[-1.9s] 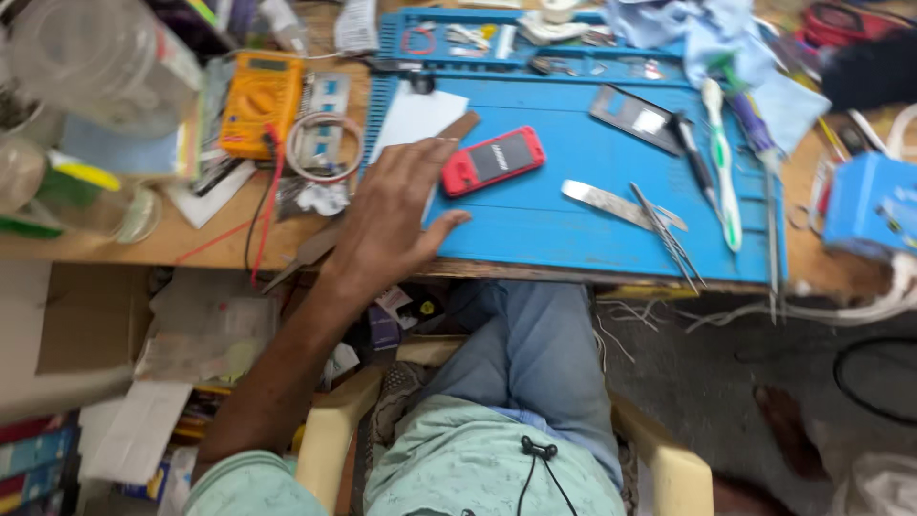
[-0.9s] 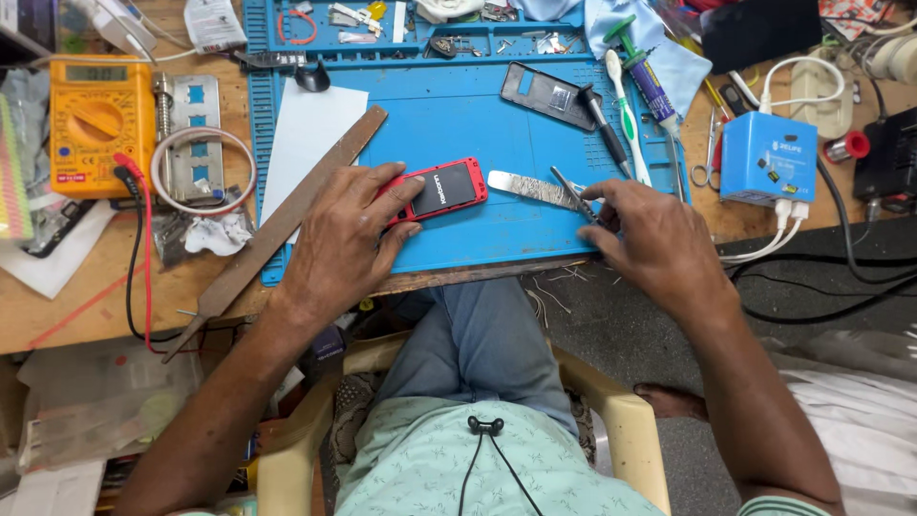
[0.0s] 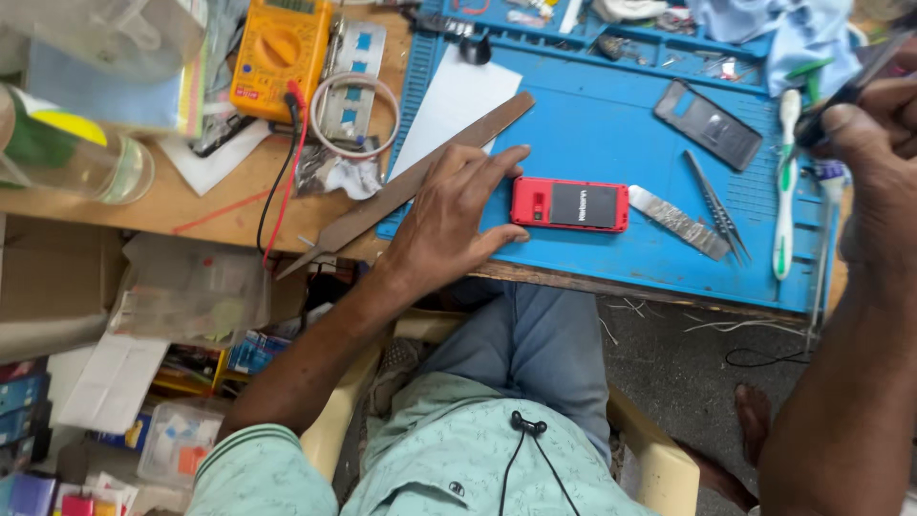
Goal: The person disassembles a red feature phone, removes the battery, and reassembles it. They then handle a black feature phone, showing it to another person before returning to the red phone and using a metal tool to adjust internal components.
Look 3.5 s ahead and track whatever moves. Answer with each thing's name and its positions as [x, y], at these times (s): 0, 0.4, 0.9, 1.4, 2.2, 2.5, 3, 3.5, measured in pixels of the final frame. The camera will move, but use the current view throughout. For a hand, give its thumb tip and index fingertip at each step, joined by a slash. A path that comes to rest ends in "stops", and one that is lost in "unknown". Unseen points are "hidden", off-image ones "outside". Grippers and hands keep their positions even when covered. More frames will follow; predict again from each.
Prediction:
black and silver precision screwdriver: [851, 89] [670, 47] [689, 45] [701, 57] [837, 39] [859, 47] [864, 50] [858, 46]
left hand: [522, 238]/[522, 147] [523, 237]/[523, 144] [527, 237]/[525, 152] [583, 122]/[583, 97] [629, 21]/[637, 32] [625, 56]/[626, 66] [617, 57]/[616, 70] [627, 58]/[618, 61]
right hand: [811, 134]/[826, 105] [647, 71]/[719, 6] [670, 67]/[756, 6] [675, 70]/[771, 12] [797, 80]/outside [801, 93]/outside [802, 99]/outside [802, 79]/outside

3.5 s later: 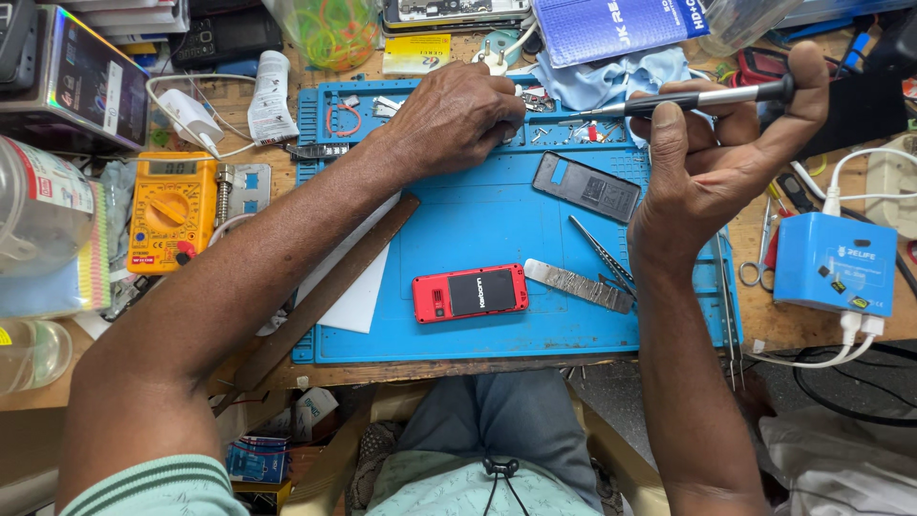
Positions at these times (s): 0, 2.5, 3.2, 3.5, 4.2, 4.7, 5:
red feature phone: [470, 292] [470, 292] [458, 284] [455, 282] stops
black and silver precision screwdriver: [688, 100] [598, 166] [476, 243] [456, 246] [413, 238] [453, 221] [474, 212]
left hand: [512, 125]/[506, 130] [472, 200]/[485, 146] [449, 300]/[407, 219] [450, 300]/[408, 219] [448, 298]/[406, 219] stops
right hand: [663, 124]/[795, 85] [582, 171]/[678, 133] [467, 246]/[519, 204] [456, 245]/[490, 203] [414, 235]/[393, 183] [412, 233]/[404, 171] [415, 231]/[409, 163]

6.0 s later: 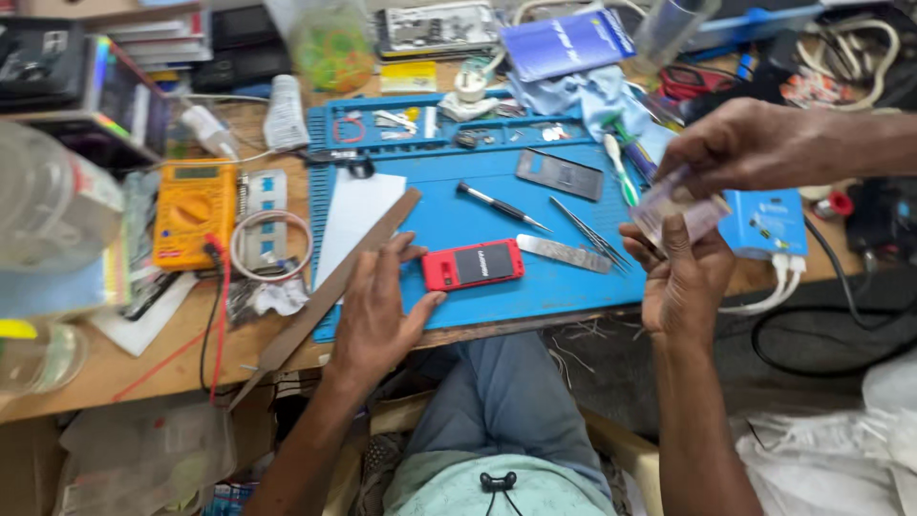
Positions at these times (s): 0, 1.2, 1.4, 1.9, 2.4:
black and silver precision screwdriver: [503, 208] [491, 206] [506, 180] [466, 131] [396, 141]
folded purple banknotes: [679, 211] [418, 94] stops
left hand: [441, 296]/[407, 233] [450, 316]/[429, 255] [452, 320]/[432, 257] stops
right hand: [673, 217]/[668, 204] [506, 224]/[514, 209] [504, 167]/[507, 165] [472, 144]/[481, 158] [411, 159]/[405, 177]

